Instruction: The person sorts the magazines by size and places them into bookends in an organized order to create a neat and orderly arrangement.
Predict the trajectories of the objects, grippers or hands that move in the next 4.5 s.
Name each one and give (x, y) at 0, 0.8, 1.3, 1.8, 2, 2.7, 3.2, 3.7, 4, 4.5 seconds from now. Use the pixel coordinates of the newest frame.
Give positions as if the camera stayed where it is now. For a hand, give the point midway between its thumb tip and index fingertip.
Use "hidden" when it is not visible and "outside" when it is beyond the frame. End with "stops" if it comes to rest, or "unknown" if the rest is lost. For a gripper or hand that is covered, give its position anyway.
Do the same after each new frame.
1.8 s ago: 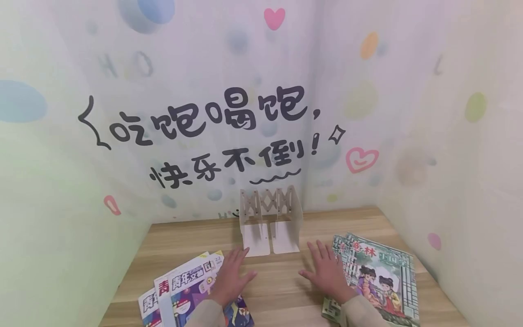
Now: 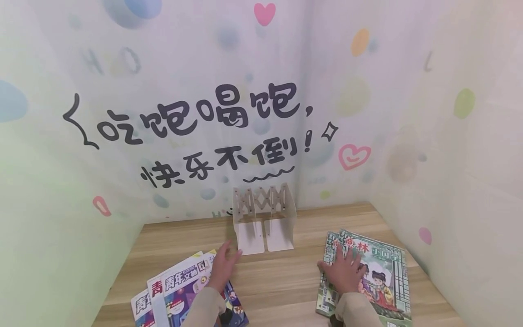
green illustrated magazine: (373, 276) (368, 276) (365, 276) (365, 275) (365, 275) (367, 276) (366, 275) (367, 275) (366, 273) (359, 271)
left hand: (235, 244) (233, 238) (233, 231) (236, 224) (236, 221) (238, 216) (238, 216) stops

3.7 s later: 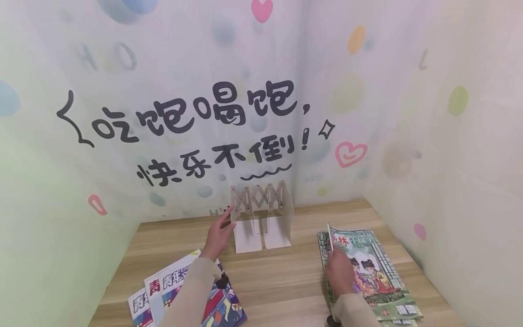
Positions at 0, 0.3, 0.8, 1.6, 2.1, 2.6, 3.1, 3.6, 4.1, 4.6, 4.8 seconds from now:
green illustrated magazine: (364, 271) (362, 269) (356, 267) (350, 272) (344, 273) (334, 273) (322, 271) (315, 269) (308, 265) (300, 262) (297, 260)
right hand: (330, 248) (328, 249) (326, 251) (317, 257) (311, 259) (305, 261) (298, 261) (293, 262) (287, 263) stops

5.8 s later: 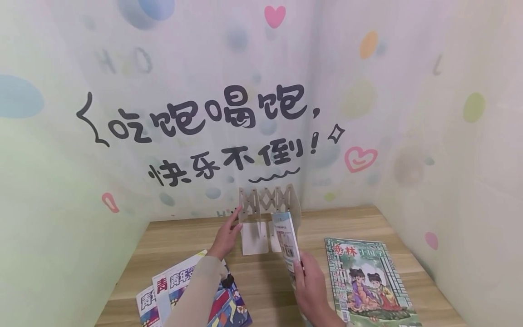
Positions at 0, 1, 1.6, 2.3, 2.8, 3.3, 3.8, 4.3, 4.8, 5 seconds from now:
green illustrated magazine: (291, 254) (293, 247) (290, 236) (294, 233) (305, 235) (304, 232) (299, 226) (296, 224) (292, 221) (293, 219)
right hand: (293, 255) (296, 245) (297, 238) (307, 239) (314, 238) (313, 234) (308, 229) (306, 229) (303, 232) (302, 232)

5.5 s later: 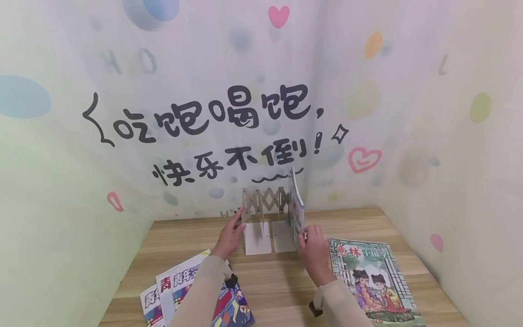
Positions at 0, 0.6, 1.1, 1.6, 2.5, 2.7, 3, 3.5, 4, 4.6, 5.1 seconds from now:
green illustrated magazine: (297, 213) (291, 211) (283, 209) (280, 209) (279, 209) (280, 209) (280, 209) (281, 212) stops
right hand: (301, 231) (295, 232) (290, 232) (287, 231) (284, 234) (283, 234) (282, 234) (294, 238) (298, 248) (307, 256) (318, 260)

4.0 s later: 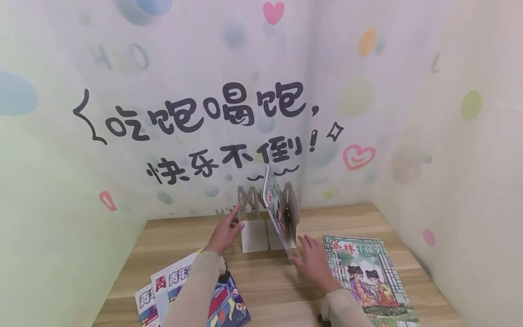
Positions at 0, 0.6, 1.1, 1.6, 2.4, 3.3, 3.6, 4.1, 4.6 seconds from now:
right hand: (294, 246) (302, 253) (313, 257) (320, 260) (329, 261) (335, 263) (336, 261) (335, 257) (333, 253)

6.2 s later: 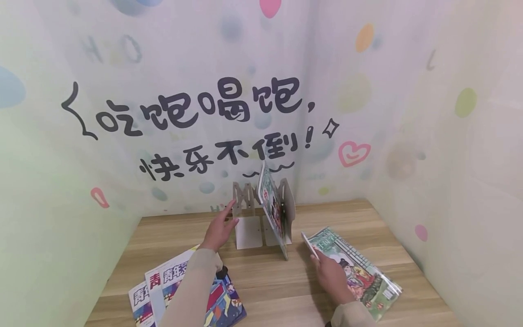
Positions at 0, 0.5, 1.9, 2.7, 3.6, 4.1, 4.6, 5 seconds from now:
green illustrated magazine: (351, 271) (344, 271) (328, 267) (308, 267) (298, 267) (297, 262) (293, 254) (292, 250)
right hand: (313, 252) (308, 254) (303, 257) (294, 255) (290, 244) (290, 237) (288, 230) (289, 228)

